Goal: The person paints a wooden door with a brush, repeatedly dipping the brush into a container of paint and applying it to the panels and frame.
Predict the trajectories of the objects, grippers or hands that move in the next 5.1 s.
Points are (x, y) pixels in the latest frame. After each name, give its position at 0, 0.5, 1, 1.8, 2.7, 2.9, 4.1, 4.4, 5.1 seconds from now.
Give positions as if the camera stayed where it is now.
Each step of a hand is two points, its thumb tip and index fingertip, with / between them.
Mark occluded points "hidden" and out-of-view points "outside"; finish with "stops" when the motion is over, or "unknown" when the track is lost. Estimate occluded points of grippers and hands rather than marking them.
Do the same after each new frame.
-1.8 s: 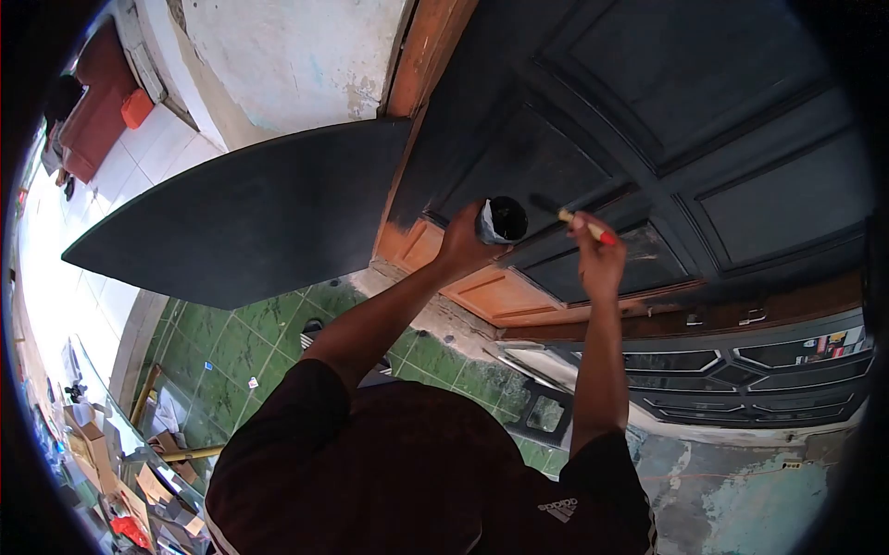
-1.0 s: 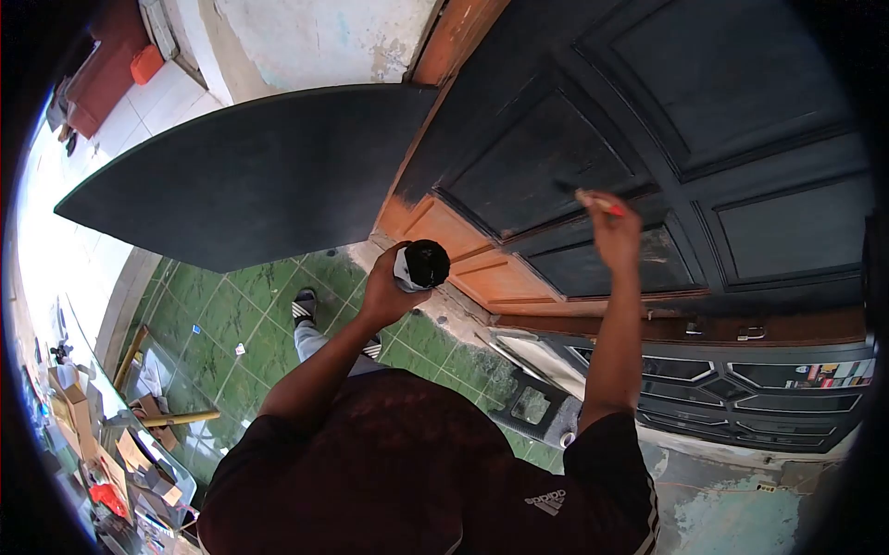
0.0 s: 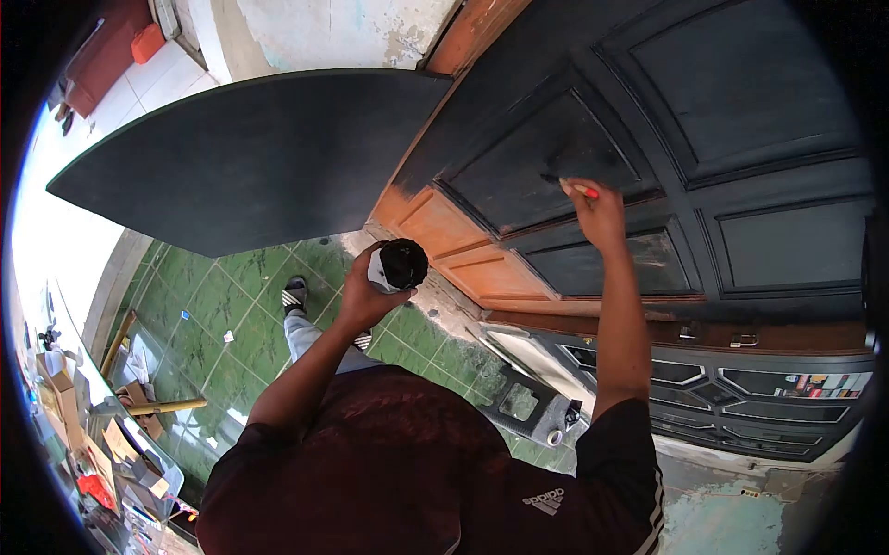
small cup of black paint: (399, 266) (393, 268) (394, 268) (394, 268) (351, 226) (342, 199) (311, 193) (325, 206) (376, 302)
paintbrush with red-tipped handle: (569, 185) (584, 171) (595, 155) (525, 199) (590, 177) (601, 174) (544, 186) (584, 194) (586, 202)
left hand: (411, 293)/(388, 245) (404, 294)/(379, 245) (406, 293)/(381, 244) (406, 295)/(382, 246) (362, 261)/(360, 214) (351, 242)/(361, 197) (315, 232)/(323, 199) (330, 243)/(339, 209) (393, 327)/(379, 285)
right hand: (577, 187)/(576, 182) (585, 171)/(588, 168) (593, 157)/(598, 150) (521, 206)/(522, 199) (597, 175)/(593, 173) (611, 180)/(605, 176) (525, 202)/(537, 193) (576, 203)/(584, 191) (585, 208)/(587, 199)

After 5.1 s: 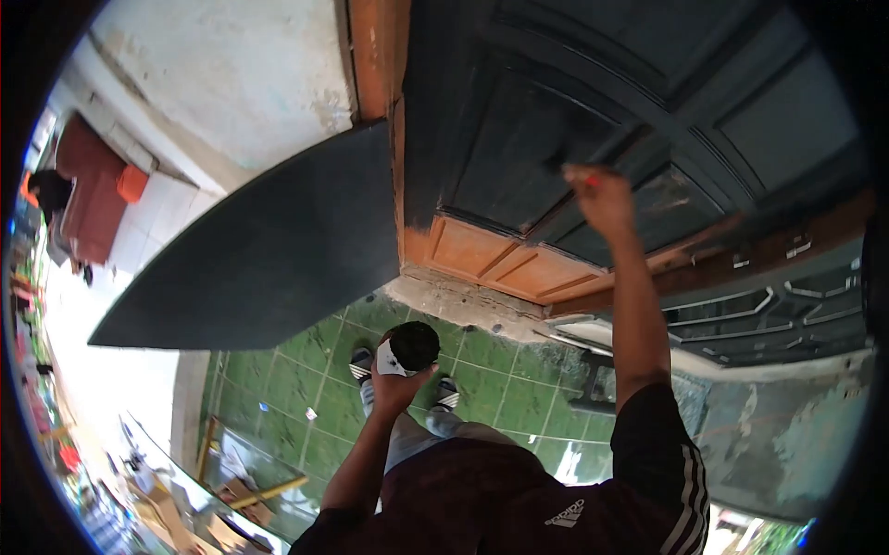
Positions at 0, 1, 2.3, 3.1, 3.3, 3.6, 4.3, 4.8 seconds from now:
small cup of black paint: (410, 350) (419, 361) (389, 339) (429, 322) (427, 329) (427, 329) (432, 335) (430, 336)
paintbrush with red-tipped handle: (572, 171) (531, 211) (450, 343) (502, 295) (502, 283) (455, 235) (498, 239) (441, 232)
left hand: (433, 368)/(407, 333) (441, 372)/(400, 342) (404, 355)/(393, 332) (438, 335)/(433, 320) (435, 342)/(431, 328) stops
right hand: (574, 178)/(572, 167) (529, 227)/(524, 220) (453, 344)/(453, 343) (507, 297)/(505, 296) (501, 285)/(505, 284) (456, 238)/(455, 233) (497, 241)/(497, 240) (440, 233)/(445, 231)

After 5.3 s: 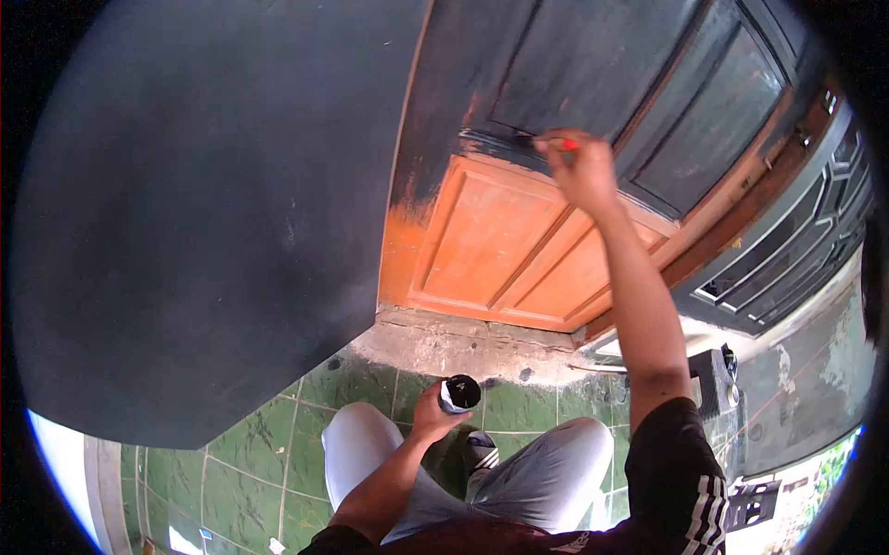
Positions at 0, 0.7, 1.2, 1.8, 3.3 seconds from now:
paintbrush with red-tipped handle: (546, 140) (617, 174) (695, 76) (694, 38) (585, 175)
right hand: (547, 146)/(547, 147) (615, 176)/(616, 171) (694, 77)/(698, 80) (682, 31)/(690, 39) (596, 177)/(596, 180)

